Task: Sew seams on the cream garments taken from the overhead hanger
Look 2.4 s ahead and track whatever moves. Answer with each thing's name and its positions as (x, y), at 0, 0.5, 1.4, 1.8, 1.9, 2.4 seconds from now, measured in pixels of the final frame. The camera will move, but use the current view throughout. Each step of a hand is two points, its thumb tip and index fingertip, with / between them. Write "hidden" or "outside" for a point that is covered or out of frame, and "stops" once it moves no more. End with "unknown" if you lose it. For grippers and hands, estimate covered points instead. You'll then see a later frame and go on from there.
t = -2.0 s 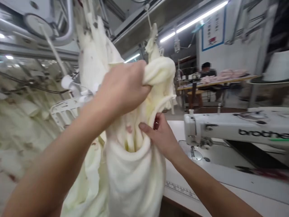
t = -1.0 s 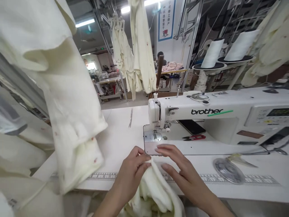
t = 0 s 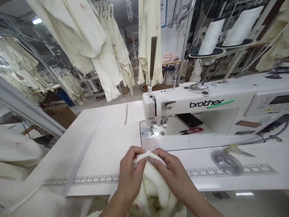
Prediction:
cream garment: (153, 188) (154, 173) (156, 169) (156, 165) (156, 165) (155, 168)
left hand: (143, 156)/(144, 151) (154, 141)/(151, 143) (150, 132)/(151, 133) (150, 131)/(152, 131) (149, 131)/(151, 131) (150, 129)/(150, 129)
right hand: (151, 160)/(150, 163) (157, 140)/(159, 145) (158, 132)/(160, 134) (159, 131)/(159, 133) stops

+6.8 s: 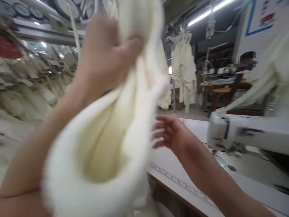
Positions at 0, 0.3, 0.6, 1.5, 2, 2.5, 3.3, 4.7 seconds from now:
cream garment: (115, 133) (173, 136) (180, 168) (209, 200) (201, 191) (205, 191) (208, 201) (208, 193)
left hand: (121, 31)/(124, 55) (186, 58)/(155, 75) (154, 141)/(146, 138) (204, 175)/(213, 180) (194, 167)/(199, 168) (207, 168)/(210, 168) (211, 157)/(211, 160) (210, 154)/(210, 156)
right hand: (170, 148)/(155, 128) (209, 108)/(192, 111) (207, 156)/(197, 157) (211, 171)/(215, 180) (208, 170)/(207, 173) (215, 170)/(216, 176) (221, 163)/(222, 165) (224, 161)/(226, 165)

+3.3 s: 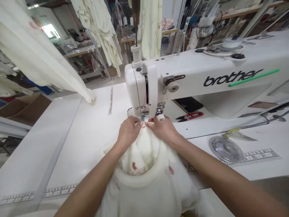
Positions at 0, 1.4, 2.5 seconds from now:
cream garment: (147, 175) (146, 164) (148, 171)
left hand: (140, 123)/(141, 124) (139, 119)/(140, 120) (138, 118)/(138, 119)
right hand: (148, 122)/(149, 123) (150, 118)/(151, 121) (148, 116)/(151, 118)

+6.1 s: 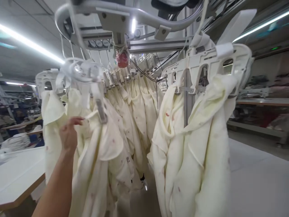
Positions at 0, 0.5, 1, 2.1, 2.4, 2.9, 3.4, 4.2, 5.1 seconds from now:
cream garment: (86, 163) (170, 170) (250, 188) hidden hidden hidden hidden hidden hidden
left hand: (85, 118)/(92, 122) (179, 130)/(174, 130) unknown

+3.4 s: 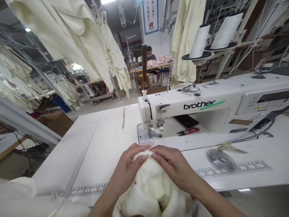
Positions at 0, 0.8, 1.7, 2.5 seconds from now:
cream garment: (151, 188) (155, 178) (156, 175) (155, 173)
left hand: (147, 154)/(147, 145) (147, 136)/(148, 137) (146, 134)/(147, 135) (146, 132)/(146, 130)
right hand: (152, 154)/(149, 159) (155, 136)/(155, 138) (156, 134)/(157, 136) (156, 132)/(156, 134)

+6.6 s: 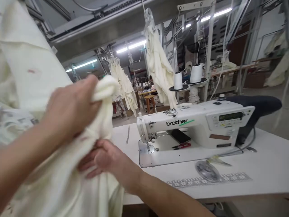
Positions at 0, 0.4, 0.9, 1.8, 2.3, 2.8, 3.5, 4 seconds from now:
cream garment: (77, 163) (102, 181) (129, 187) (113, 175) (127, 168) (140, 162) (143, 180) (145, 182)
left hand: (105, 101)/(97, 97) (79, 163)/(75, 163) (135, 162)/(135, 165) (136, 174)/(141, 176) unknown
right hand: (90, 170)/(83, 155) (125, 166)/(126, 162) (141, 168)/(141, 167) (141, 171)/(142, 172) unknown

